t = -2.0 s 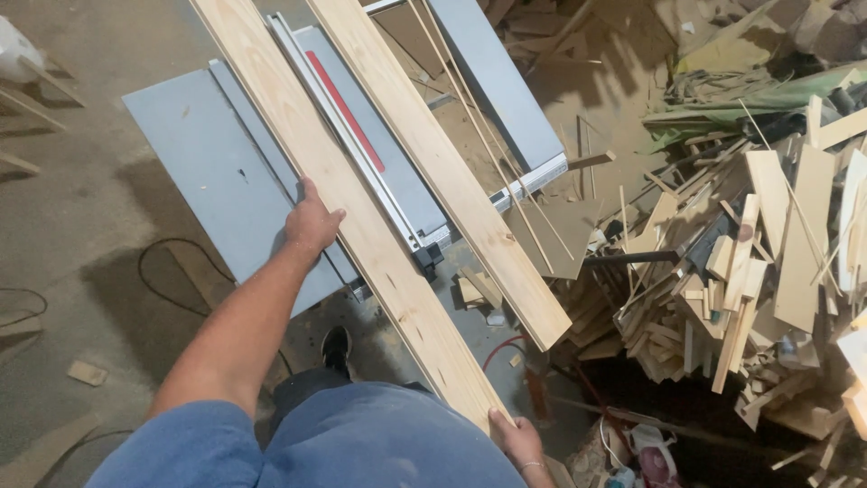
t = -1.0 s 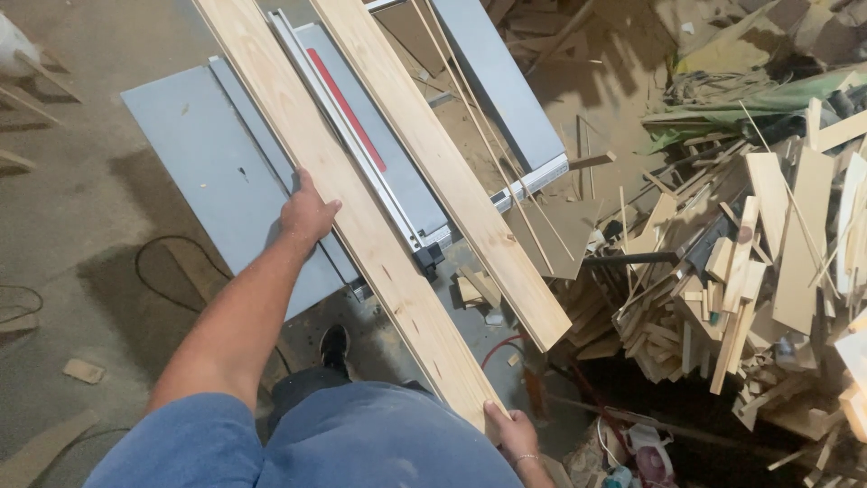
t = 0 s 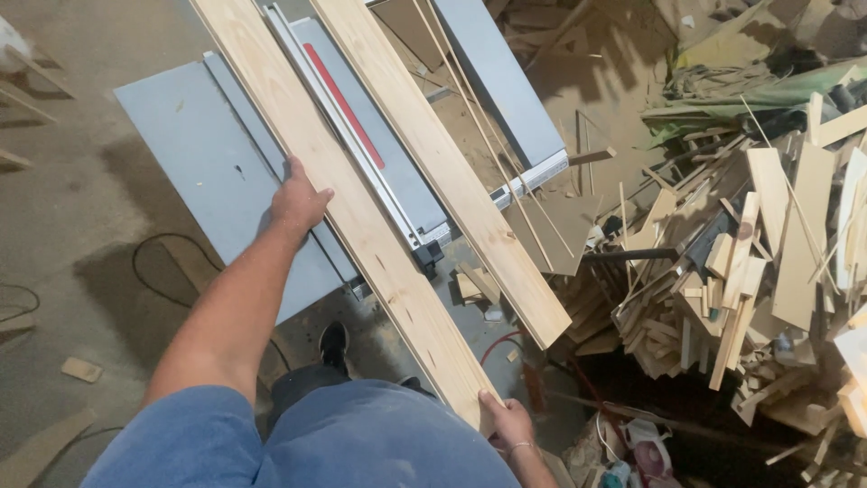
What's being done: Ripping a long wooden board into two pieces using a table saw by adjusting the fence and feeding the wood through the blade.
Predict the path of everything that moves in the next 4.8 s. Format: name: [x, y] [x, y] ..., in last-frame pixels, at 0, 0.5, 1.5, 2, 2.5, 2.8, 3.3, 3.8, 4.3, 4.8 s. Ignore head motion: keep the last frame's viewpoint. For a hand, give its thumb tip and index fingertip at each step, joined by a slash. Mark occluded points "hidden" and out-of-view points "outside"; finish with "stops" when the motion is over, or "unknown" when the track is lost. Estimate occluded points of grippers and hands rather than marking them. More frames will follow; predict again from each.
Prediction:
long pine board with dark streaks: [336, 183] [334, 180] [333, 177] [332, 175] [331, 172] [330, 170] [328, 167] [327, 165] [321, 159] [303, 141]
left hand: [329, 190]/[285, 155] [326, 185]/[282, 150] [320, 175]/[277, 140] [317, 171]/[274, 135] [316, 167]/[271, 131] [313, 164]/[268, 128] [310, 159]/[265, 122] [306, 155]/[267, 126] [352, 223]/[307, 187] [353, 225]/[307, 189]
right hand: [483, 389]/[491, 410] [480, 384]/[488, 406] [474, 376]/[484, 398] [472, 371]/[481, 392] [469, 369]/[481, 390] [468, 365]/[478, 387] [465, 360]/[476, 381] [461, 355]/[472, 374] [459, 350]/[470, 373] [456, 347]/[471, 372]

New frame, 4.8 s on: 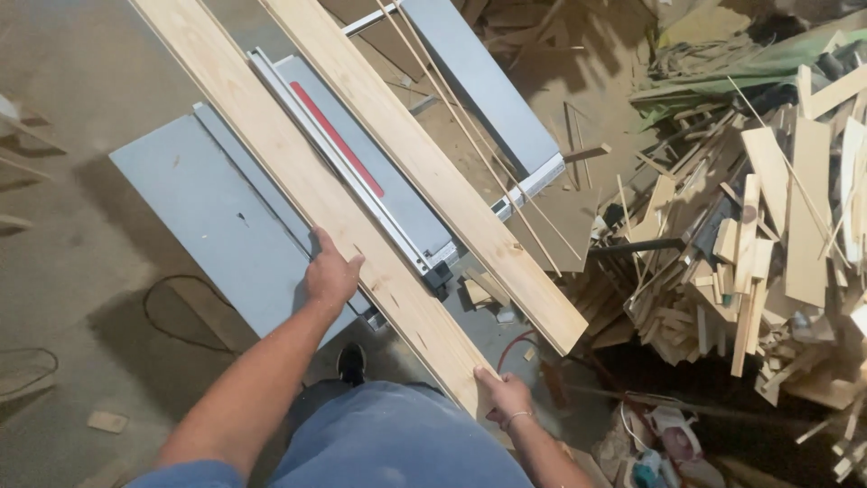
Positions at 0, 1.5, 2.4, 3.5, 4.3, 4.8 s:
long pine board with dark streaks: [302, 182] [281, 153] [276, 146] [271, 140] stops
left hand: [360, 257]/[312, 227] [345, 245]/[301, 216] [340, 236]/[294, 207] [330, 223]/[286, 194] [324, 219]/[278, 189] [319, 213]/[273, 184]
right hand: [476, 365]/[494, 388] [466, 360]/[482, 371] [463, 349]/[478, 363] [453, 337]/[469, 352] [448, 330]/[466, 346] [442, 327]/[463, 341]

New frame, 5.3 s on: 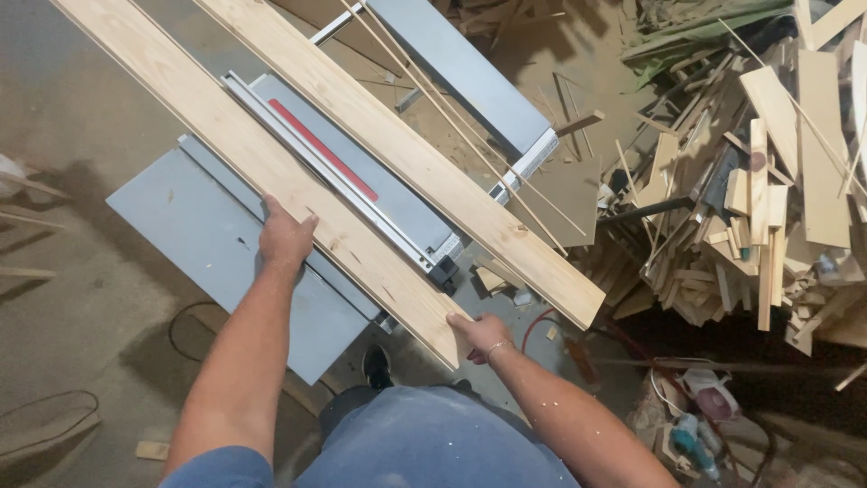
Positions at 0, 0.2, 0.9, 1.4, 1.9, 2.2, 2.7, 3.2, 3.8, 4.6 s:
left hand: [313, 219]/[265, 197] [311, 217]/[263, 196] [304, 211]/[257, 190] [301, 207]/[252, 186] [299, 206]/[259, 192] [302, 210]/[287, 211] [369, 260]/[339, 242] [453, 342]/[408, 292] [446, 334]/[403, 288] [435, 332]/[396, 283]
right hand: [450, 313]/[474, 324] [449, 311]/[472, 322] [445, 306]/[472, 315] [439, 302]/[470, 309] [436, 299]/[467, 306] [435, 297]/[467, 304] [435, 293]/[464, 301] [429, 285]/[451, 304] [444, 311]/[457, 277] [441, 320]/[415, 288]

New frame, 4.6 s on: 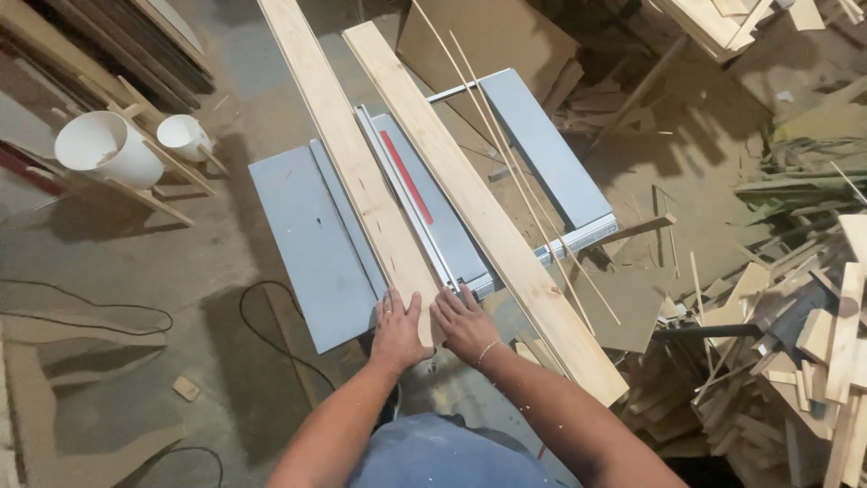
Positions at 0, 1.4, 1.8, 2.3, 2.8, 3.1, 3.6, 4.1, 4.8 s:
long pine board with dark streaks: [348, 159] [355, 152] [353, 146] [351, 144] [350, 142] [348, 139] [350, 139] [351, 142] [354, 149]
left hand: [434, 351]/[417, 295] [428, 330]/[414, 276] [425, 324]/[414, 272] [425, 318]/[411, 269] [420, 312]/[410, 263] [418, 308]/[408, 260] [419, 306]/[407, 256] [421, 304]/[405, 254] [417, 301]/[400, 250]
right hand: [445, 345]/[432, 307] [436, 326]/[428, 287] [436, 309]/[429, 286] [434, 298]/[425, 282] [433, 293]/[424, 276] [431, 291]/[423, 274] [429, 294]/[423, 276] [449, 275]/[460, 279] [449, 270]/[458, 284]

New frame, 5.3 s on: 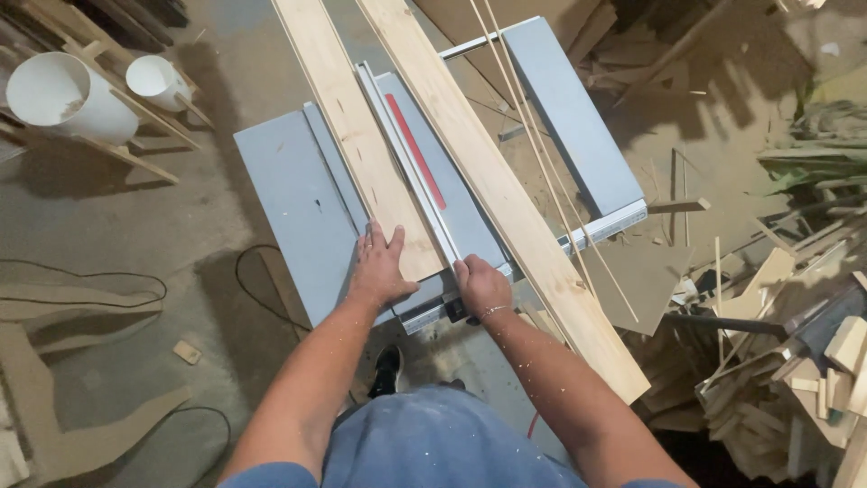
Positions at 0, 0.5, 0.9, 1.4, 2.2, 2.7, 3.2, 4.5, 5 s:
long pine board with dark streaks: [354, 125] [356, 123] [355, 119] [354, 115] [353, 109] [351, 106] [349, 106] [341, 86] [343, 88]
left hand: [419, 289]/[400, 230] [416, 285]/[398, 226] [416, 280]/[397, 221] [414, 276]/[395, 217] [410, 268]/[391, 209] [407, 262]/[389, 204] [405, 258]/[387, 200] [403, 245]/[384, 189] [402, 242]/[383, 185]

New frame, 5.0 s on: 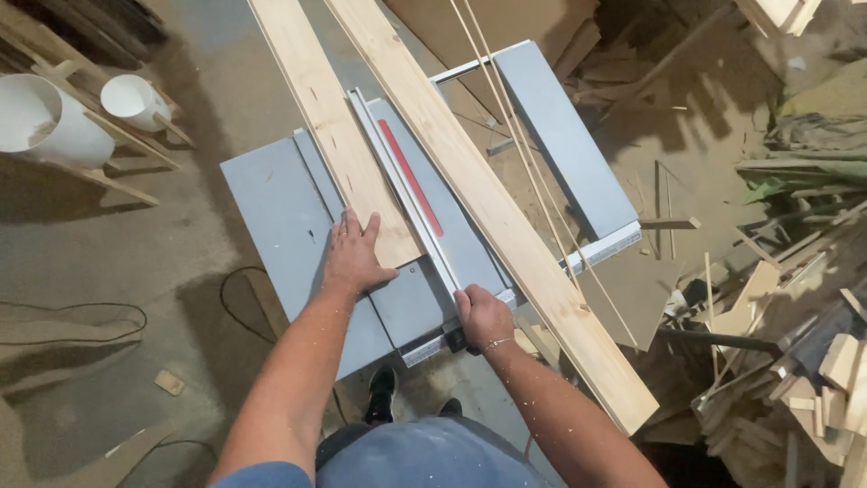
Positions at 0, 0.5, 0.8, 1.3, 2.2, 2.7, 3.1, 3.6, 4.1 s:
left hand: [397, 276]/[376, 218] [394, 274]/[373, 216] [392, 272]/[371, 214] [392, 269]/[370, 212] [389, 264]/[368, 206] [388, 258]/[365, 203] [386, 253]/[366, 200] [382, 245]/[365, 196] [381, 243]/[363, 194]
right hand: [457, 292]/[466, 304] [456, 294]/[464, 306] [456, 293]/[465, 305] [458, 293]/[465, 306] [457, 292]/[464, 305] [451, 299]/[454, 293] [356, 293]/[379, 252] [353, 281]/[378, 244] [354, 277]/[376, 241]

